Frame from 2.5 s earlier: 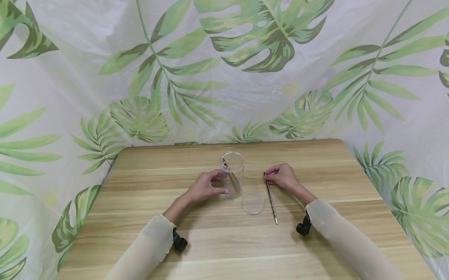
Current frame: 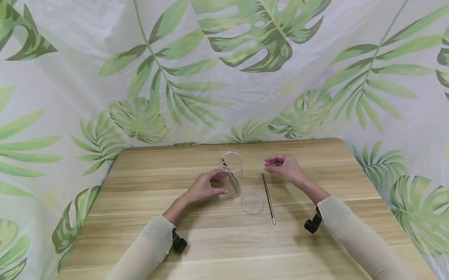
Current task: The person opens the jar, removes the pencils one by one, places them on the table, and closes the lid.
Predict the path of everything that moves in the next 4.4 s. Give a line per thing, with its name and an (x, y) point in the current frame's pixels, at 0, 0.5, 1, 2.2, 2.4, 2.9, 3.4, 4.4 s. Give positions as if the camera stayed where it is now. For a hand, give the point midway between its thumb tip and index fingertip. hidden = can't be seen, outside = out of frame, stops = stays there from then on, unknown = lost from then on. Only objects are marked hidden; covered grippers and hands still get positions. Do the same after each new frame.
right hand: (256, 165) (251, 159) (242, 154) (219, 161) (218, 163) (217, 164) (216, 163) (218, 155)

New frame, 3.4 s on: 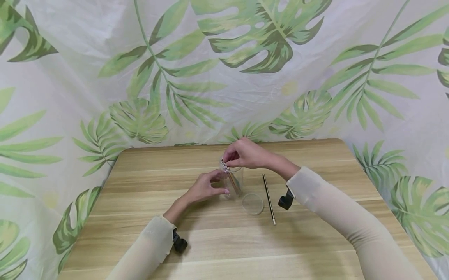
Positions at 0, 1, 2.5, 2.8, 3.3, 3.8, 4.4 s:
dark blue pencil: (232, 178) (233, 174) (239, 151) (245, 139) (258, 128) (275, 140) (280, 165)
right hand: (217, 164) (218, 156) (237, 127) (246, 117) (264, 104) (274, 113) (271, 139)

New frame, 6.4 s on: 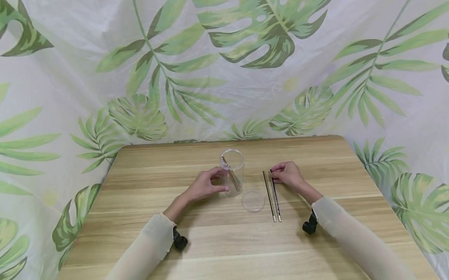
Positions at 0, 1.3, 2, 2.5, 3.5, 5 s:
right hand: (261, 172) (260, 174) (259, 164) (251, 154) (227, 157) (219, 165)

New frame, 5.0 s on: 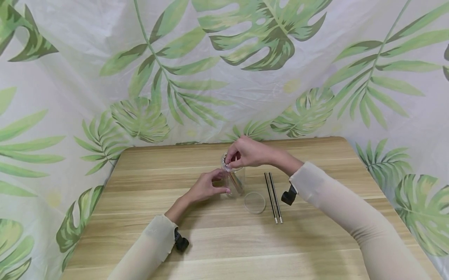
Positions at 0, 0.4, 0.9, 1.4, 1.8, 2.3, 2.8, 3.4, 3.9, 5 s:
tan wooden pencil: hidden (234, 178) (233, 177) (234, 176) (235, 173) (235, 167) (238, 158) (243, 147) (259, 133) (285, 170)
right hand: (220, 167) (219, 166) (219, 162) (219, 160) (221, 156) (223, 148) (229, 138) (242, 123) (263, 106) (272, 143)

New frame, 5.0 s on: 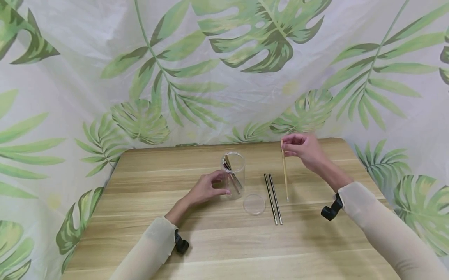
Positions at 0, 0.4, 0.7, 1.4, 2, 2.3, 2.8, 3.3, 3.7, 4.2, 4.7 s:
tan wooden pencil: (285, 171) (285, 182) (285, 189) (283, 194) (281, 197) stops
right hand: (271, 144) (272, 157) (272, 163) (270, 170) (267, 173) (267, 174) (266, 174) (265, 175) (265, 176) (265, 166) (255, 157)

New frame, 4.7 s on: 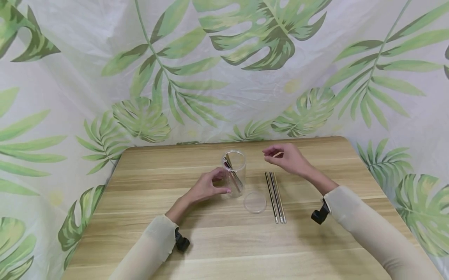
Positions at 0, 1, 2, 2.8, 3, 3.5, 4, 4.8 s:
black pencil: hidden hidden hidden (234, 179) (234, 178) (234, 177) (235, 169) (242, 150)
right hand: (255, 156) (234, 154) (219, 163) (219, 165) (219, 164) (220, 161) (224, 151) (241, 128)

